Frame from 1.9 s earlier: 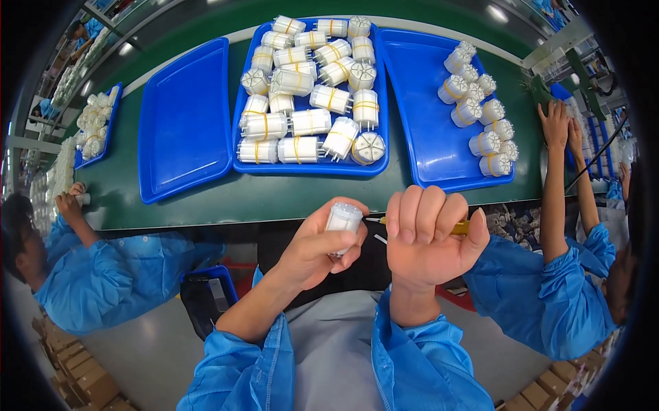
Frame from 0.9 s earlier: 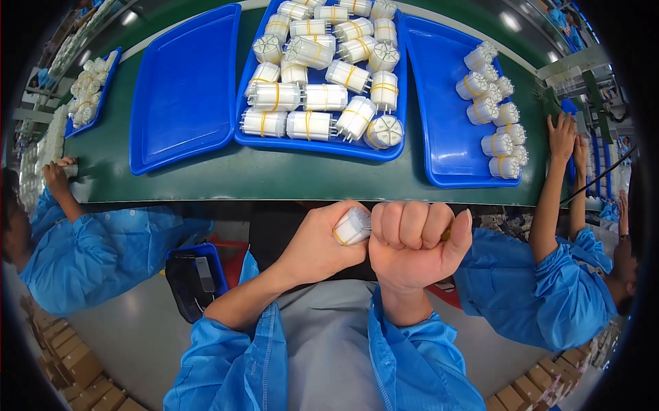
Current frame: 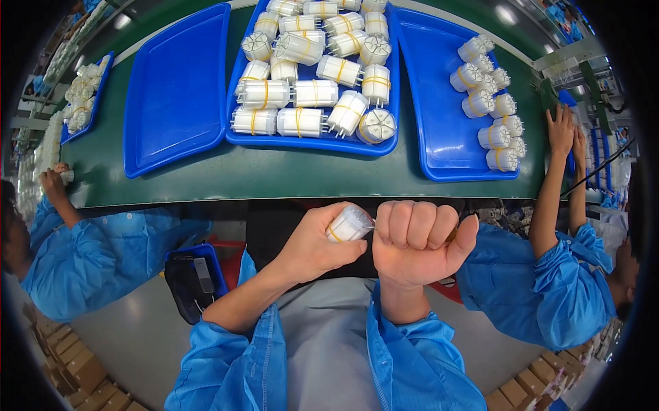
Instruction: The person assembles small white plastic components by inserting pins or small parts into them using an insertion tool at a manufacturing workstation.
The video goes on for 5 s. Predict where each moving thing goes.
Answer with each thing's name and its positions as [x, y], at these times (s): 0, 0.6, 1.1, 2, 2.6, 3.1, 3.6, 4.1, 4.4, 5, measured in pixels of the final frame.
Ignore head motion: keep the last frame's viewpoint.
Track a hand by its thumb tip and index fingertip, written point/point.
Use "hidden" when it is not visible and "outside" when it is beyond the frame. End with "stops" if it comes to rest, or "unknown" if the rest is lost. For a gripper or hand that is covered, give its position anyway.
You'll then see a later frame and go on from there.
yellow-handled insertion tool: [430, 230] [428, 219] [425, 229] [423, 221] [423, 220] [423, 219] [445, 221] [440, 227] [469, 221] [470, 231]
white plastic component with yellow band: [348, 225] [348, 214] [346, 223] [349, 226] [344, 231] [335, 225] [310, 2] [311, 21] stops
white plastic component with yellow band: [478, 104] [478, 104] [478, 104] [478, 104] [478, 104] [478, 104] [478, 104] [481, 104] [480, 137] [410, 199]
left hand: [365, 246]/[368, 228] [361, 230]/[364, 207] [366, 243]/[367, 223] [352, 229]/[371, 202] [354, 245]/[368, 211] [341, 229]/[347, 195] [311, 19]/outside [466, 110]/[489, 103] [473, 137]/[472, 119] [402, 194]/[414, 172]
right hand: [476, 215]/[433, 246] [481, 200]/[443, 234] [468, 209]/[431, 242] [476, 195]/[442, 229] unknown

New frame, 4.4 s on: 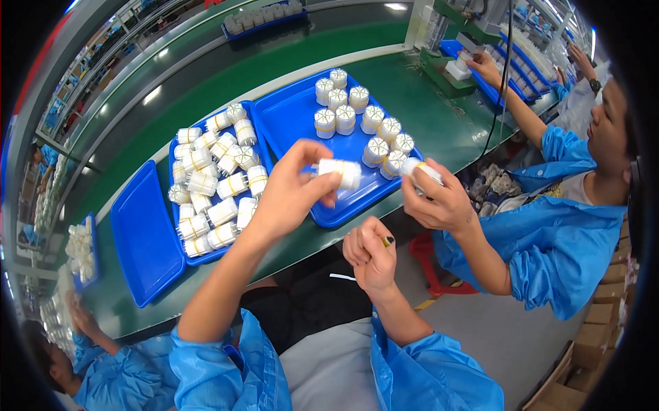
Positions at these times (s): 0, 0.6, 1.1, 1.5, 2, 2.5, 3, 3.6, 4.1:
yellow-handled insertion tool: [381, 242] [362, 258] [346, 259] [341, 264] [341, 265] [338, 265] [335, 266] [360, 258] [397, 201]
white plastic component with yellow band: [339, 174] [294, 261] [273, 273] [281, 303] [292, 299] [270, 285] [272, 290] [228, 189] [234, 187]
left hand: [335, 177]/[332, 160] [284, 261]/[301, 236] [256, 279]/[286, 249] [293, 324]/[269, 292] [289, 296]/[290, 289] [285, 288]/[266, 265] [277, 293]/[272, 269] [234, 202]/[224, 179] [259, 236]/[248, 211]
right hand: [370, 226]/[366, 247] [346, 251]/[340, 261] [340, 244]/[333, 264] [332, 252]/[326, 270] [331, 251]/[327, 271] unknown

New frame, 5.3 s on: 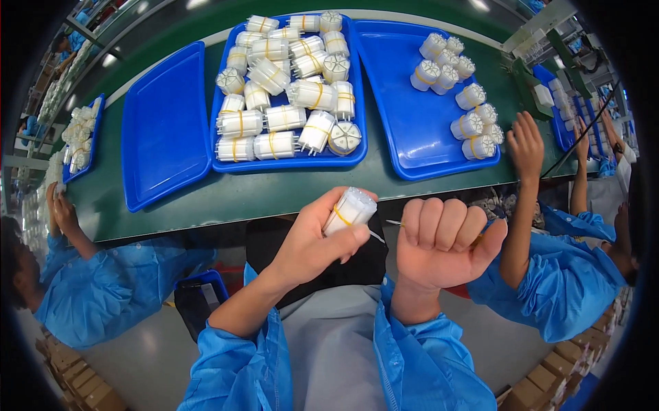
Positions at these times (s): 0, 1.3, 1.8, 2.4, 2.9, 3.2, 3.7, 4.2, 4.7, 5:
yellow-handled insertion tool: [443, 231] [427, 222] [416, 219] [422, 220] [420, 228] [400, 216] [413, 217] [407, 232] [389, 216] [393, 206]
white plastic component with yellow band: [349, 214] [347, 220] [344, 221] [344, 222] [345, 227] [342, 223] [335, 226] [333, 234] [329, 232] [311, 230]
left hand: [365, 232]/[371, 210] [367, 239]/[364, 218] [365, 237]/[359, 223] [358, 232]/[364, 211] [363, 240]/[357, 213] [359, 235]/[349, 210] [331, 221]/[352, 206] [354, 248]/[350, 217] [350, 241]/[342, 213] [297, 231]/[336, 201]
right hand: [506, 218]/[461, 247] [476, 199]/[436, 234] [457, 189]/[421, 229] [469, 197]/[434, 230] [457, 202]/[422, 238] [437, 181]/[410, 223] [459, 189]/[429, 223] [453, 205]/[418, 243] [418, 180]/[397, 226] [433, 175]/[409, 210]

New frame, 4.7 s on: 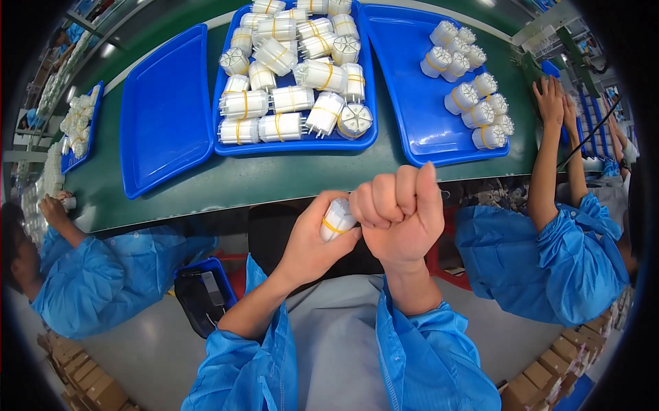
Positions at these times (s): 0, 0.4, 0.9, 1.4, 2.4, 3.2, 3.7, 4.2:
yellow-handled insertion tool: [404, 203] [405, 194] [395, 171] [392, 163] [392, 168] [506, 168] [385, 225] [440, 226]
white plastic component with yellow band: [338, 220] [322, 216] [301, 265] [295, 330] [279, 123] [273, 68] stops
white plastic component with yellow band: [488, 137] [488, 137] [488, 137] [488, 137] [488, 137] [491, 139] [353, 184] [340, 216]
left hand: [359, 230]/[351, 200] [306, 218]/[347, 187] [279, 278]/[323, 218] [289, 344]/[302, 285] [295, 143]/[275, 103] [304, 163]/[303, 130] [363, 211]/[365, 158] [365, 241]/[363, 211]
right hand: [435, 167]/[411, 214] [447, 162]/[422, 199] [392, 140]/[382, 177] [388, 130]/[381, 168] [388, 134]/[380, 173] [486, 137]/[501, 128] [392, 191]/[367, 186] [497, 198]/[440, 242]

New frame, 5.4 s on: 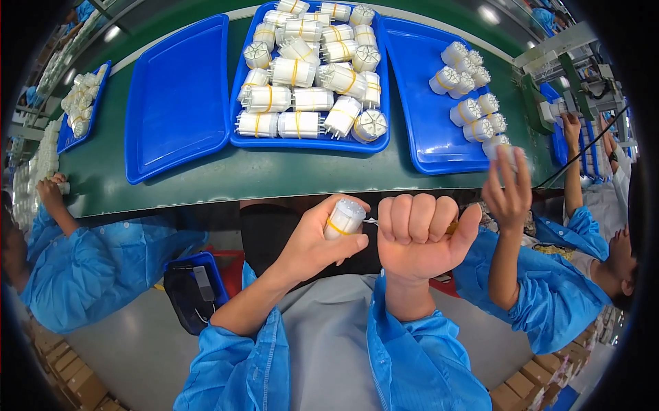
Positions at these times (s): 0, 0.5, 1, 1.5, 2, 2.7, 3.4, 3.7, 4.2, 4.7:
yellow-handled insertion tool: [432, 225] [422, 225] [432, 217] [419, 227] [425, 210] [413, 217] [422, 207] [417, 199] [428, 204] [439, 209]
white plastic component with yellow band: [344, 220] [346, 224] [341, 214] [344, 226] [344, 212] [344, 222] [341, 221] [339, 226] [341, 225] [343, 39]
left hand: [365, 237]/[364, 213] [365, 241]/[360, 219] [360, 224]/[358, 204] [362, 239]/[361, 221] [360, 225]/[357, 206] [361, 239]/[362, 218] [334, 213]/[362, 198] [345, 234]/[360, 202] [349, 233]/[358, 196] [338, 59]/[344, 22]
right hand: [480, 205]/[435, 240] [459, 205]/[418, 240] [475, 193]/[436, 228] [454, 201]/[416, 238] [462, 183]/[427, 220] [450, 191]/[414, 229] [457, 181]/[428, 214] [443, 174]/[417, 205] unknown

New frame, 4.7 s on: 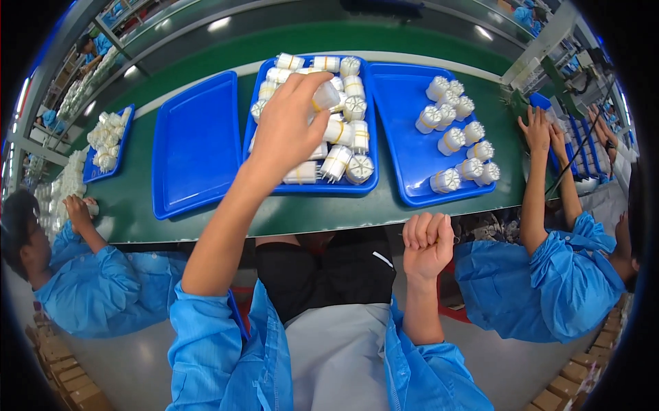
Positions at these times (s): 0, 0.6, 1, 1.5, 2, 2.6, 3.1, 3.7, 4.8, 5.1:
yellow-handled insertion tool: [428, 236] [470, 201] [393, 243] [423, 244] [413, 253] [406, 252] [416, 245] [400, 247] [389, 232] [414, 238]
white plastic component with yellow band: [445, 181] [442, 178] [367, 217] [331, 227] [345, 244] [349, 252] [342, 243] [346, 254] stops
left hand: [324, 113]/[325, 80] [353, 171]/[355, 138] [373, 233]/[374, 190] [342, 237]/[349, 208] [362, 259]/[360, 233] [364, 263]/[359, 244] [358, 255]/[357, 235] [359, 264]/[358, 248] [356, 265]/[354, 248] [350, 252]/[354, 235]
right hand: [450, 215]/[435, 241] [447, 182]/[451, 171] [397, 223]/[370, 213] [457, 240]/[419, 252] [460, 237]/[413, 266] [442, 229]/[406, 263] [460, 224]/[420, 256] [434, 224]/[402, 259] [414, 202]/[396, 244] [448, 210]/[418, 245]

